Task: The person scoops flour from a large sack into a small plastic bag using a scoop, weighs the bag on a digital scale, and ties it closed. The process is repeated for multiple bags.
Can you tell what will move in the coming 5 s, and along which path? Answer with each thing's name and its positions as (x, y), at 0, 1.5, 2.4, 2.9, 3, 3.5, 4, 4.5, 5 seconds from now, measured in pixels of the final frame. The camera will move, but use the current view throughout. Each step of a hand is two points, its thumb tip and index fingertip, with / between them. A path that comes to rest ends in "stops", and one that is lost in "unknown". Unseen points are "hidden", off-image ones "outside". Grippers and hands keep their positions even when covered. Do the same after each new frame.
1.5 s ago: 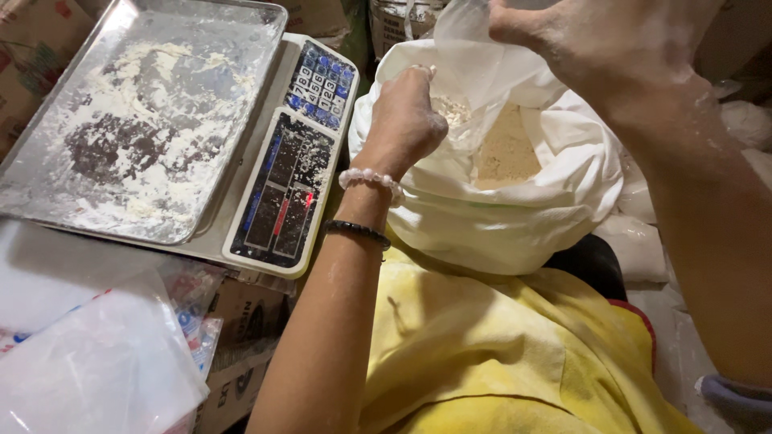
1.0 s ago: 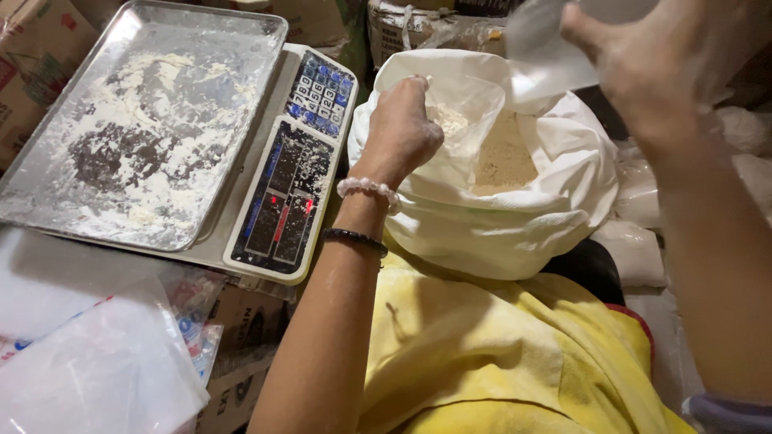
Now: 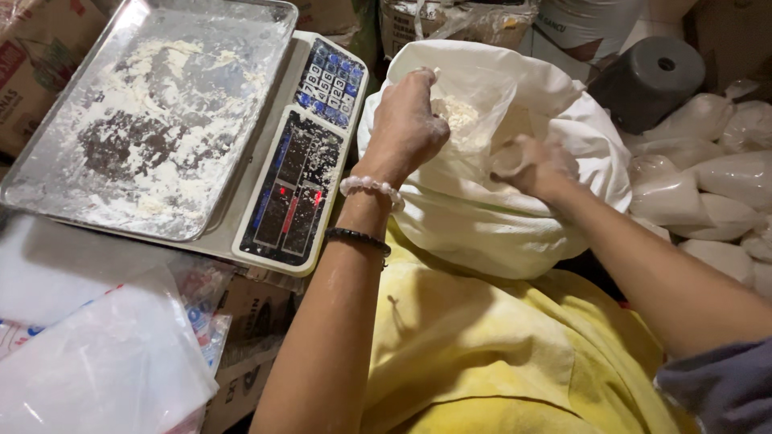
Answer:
translucent plastic scoop: (513, 151) (529, 43) (526, 44) (526, 46) (531, 45) (608, 56) (558, 127) (533, 170) (533, 170)
small clear plastic bag of flour: (466, 121) (466, 119) (468, 119) (468, 118) (469, 118) (473, 118) (474, 118) (478, 123) (492, 130)
left hand: (426, 115)/(430, 77) (428, 117)/(437, 88) (431, 115)/(437, 93) (430, 116)/(434, 90) (430, 114)/(435, 91) (429, 115)/(436, 84) (431, 115)/(439, 85) (439, 120)/(444, 101) (463, 113)/(462, 105)
right hand: (488, 177)/(511, 140) (578, 38)/outside (556, 31)/(602, 37) (576, 30)/(636, 29) (591, 30)/(654, 32) (639, 63)/(704, 17) (541, 119)/(587, 81) (505, 91)/(518, 107) (530, 94)/(540, 104)

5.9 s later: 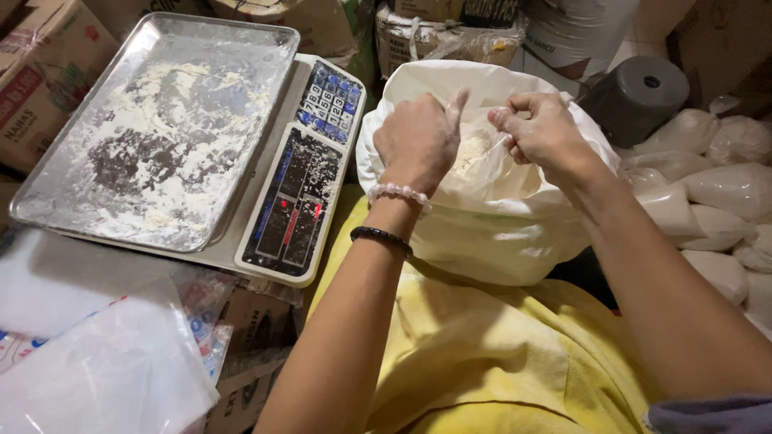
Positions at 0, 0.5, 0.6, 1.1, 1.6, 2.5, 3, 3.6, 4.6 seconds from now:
small clear plastic bag of flour: (475, 151) (482, 154) (482, 161) (472, 155) (474, 155) (480, 133) (479, 120) (477, 74) outside
left hand: (465, 98)/(437, 133) (468, 120)/(457, 129) (476, 129)/(453, 136) (444, 149)/(452, 141) (440, 143)/(446, 128) (446, 92)/(444, 71) (451, 80)/(447, 57) (439, 8)/(441, 6) outside
right hand: (489, 113)/(495, 128) (490, 112)/(494, 127) (490, 112)/(493, 125) (487, 114)/(493, 128) (489, 119)/(500, 124) (524, 91)/(535, 90) (530, 70)/(544, 70) outside outside

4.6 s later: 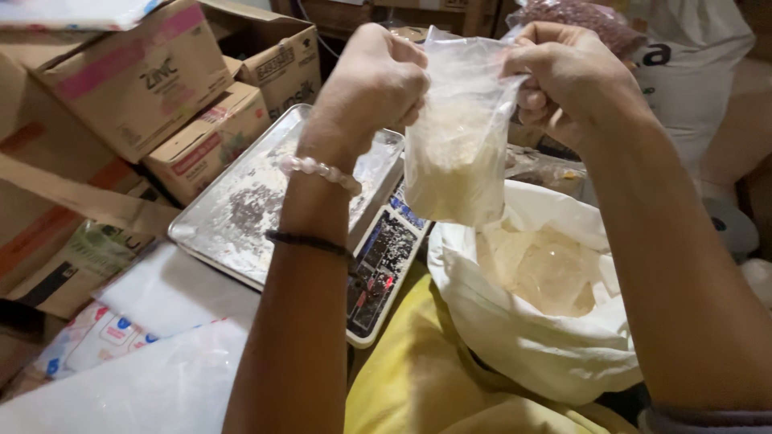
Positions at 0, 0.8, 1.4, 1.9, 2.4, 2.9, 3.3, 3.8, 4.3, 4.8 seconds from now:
translucent plastic scoop: (552, 272) (552, 272) hidden hidden hidden hidden hidden hidden hidden (535, 260)
small clear plastic bag of flour: (458, 135) (299, 125) (267, 150) (257, 155) (258, 158) (260, 148) stops
left hand: (417, 81)/(427, 79) (240, 70)/(240, 66) (217, 122)/(213, 108) (214, 124)/(214, 123) (215, 128)/(215, 106) (218, 89)/(182, 65) (201, 92)/(161, 71) (291, 198)/(261, 165) (476, 281)/(475, 250) (515, 297)/(498, 282)
right hand: (503, 60)/(527, 60) (319, 44)/(331, 48) (283, 92)/(283, 87) (269, 91)/(270, 80) (252, 102)/(270, 69) (245, 77)/(257, 48) (257, 60)/(266, 39) (345, 107)/(349, 90) (477, 225)/(482, 220) (515, 283)/(538, 255)

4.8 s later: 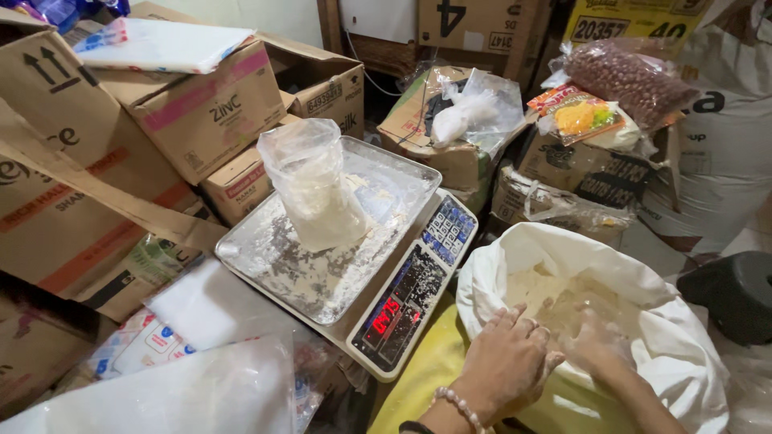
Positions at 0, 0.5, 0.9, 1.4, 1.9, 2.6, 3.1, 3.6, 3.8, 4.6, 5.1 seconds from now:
translucent plastic scoop: (577, 313) (577, 320) (582, 316) (580, 332) (587, 314) (604, 260) (510, 205) (420, 161) (393, 128) (307, 95) (295, 86)
left hand: (558, 359)/(539, 338) (561, 362)/(538, 343) (568, 360)/(545, 351) (571, 363)/(547, 357) (567, 361)/(547, 355) (518, 274)/(518, 265) (412, 232)/(418, 219) (280, 204)/(278, 189) (258, 197)/(248, 179) (277, 196)/(270, 177) (275, 195)/(269, 180)
right hand: (553, 335)/(580, 307) (556, 328)/(600, 308) (567, 328)/(599, 296) (558, 347)/(591, 324) (622, 308)/(635, 301) (648, 252)/(643, 251) (553, 191)/(542, 193) (461, 141)/(461, 143) (435, 110)/(438, 111) (327, 70)/(360, 22) (305, 80)/(332, 2)

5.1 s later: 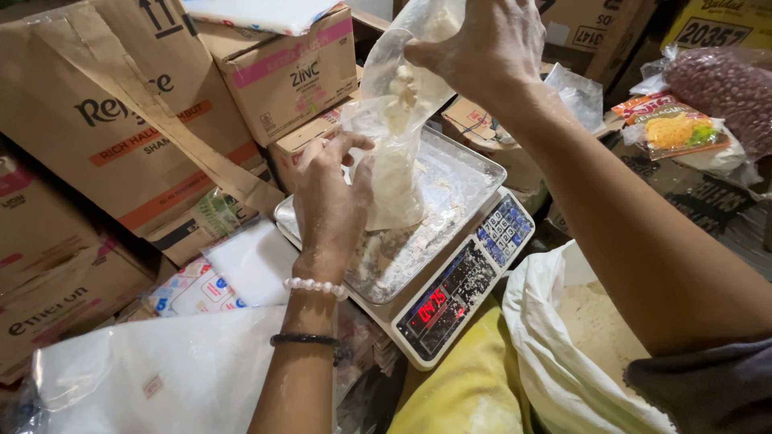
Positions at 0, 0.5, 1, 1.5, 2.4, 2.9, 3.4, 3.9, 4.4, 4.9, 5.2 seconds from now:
translucent plastic scoop: (416, 54) (419, 60) (422, 66) (447, 56) (463, 54) (445, 76) (416, 96) (429, 97) (447, 84) (462, 81) (480, 90)
left hand: (369, 162)/(366, 146) (366, 162)/(366, 151) (361, 161)/(359, 145) (320, 175)/(309, 136) (331, 180)/(321, 133) (339, 145)/(333, 136) (351, 140)/(356, 140) (337, 144)/(352, 143) (312, 159)/(321, 149) (323, 154)/(326, 143) (348, 153)/(345, 129)

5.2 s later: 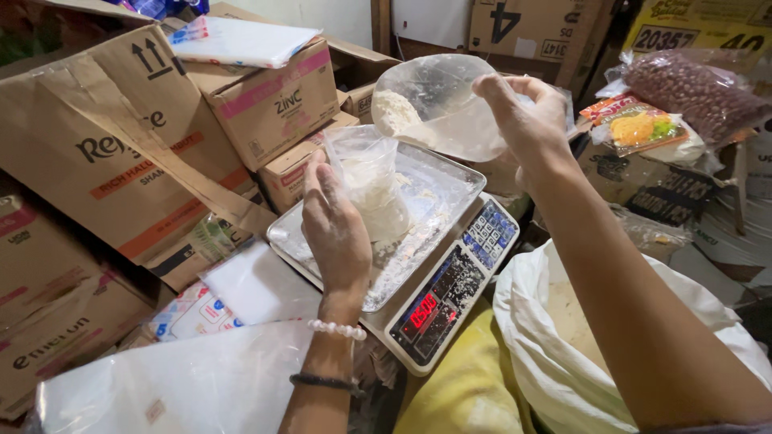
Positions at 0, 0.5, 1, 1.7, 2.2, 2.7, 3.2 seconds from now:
translucent plastic scoop: (440, 106) (480, 145) (523, 176) (605, 232) (656, 287) (664, 325) (659, 350)
left hand: (321, 170)/(320, 150) (395, 175)/(390, 150) (460, 188)/(459, 169) (559, 223)/(541, 204) (609, 259)/(595, 246) (629, 292)/(611, 280) (642, 301)/(624, 292)
right hand: (480, 83)/(491, 85) (529, 127)/(535, 123) (578, 165)/(580, 159) (661, 228)/(672, 222) (705, 286)/(712, 283) (699, 320)/(717, 317) (691, 329)/(708, 337)

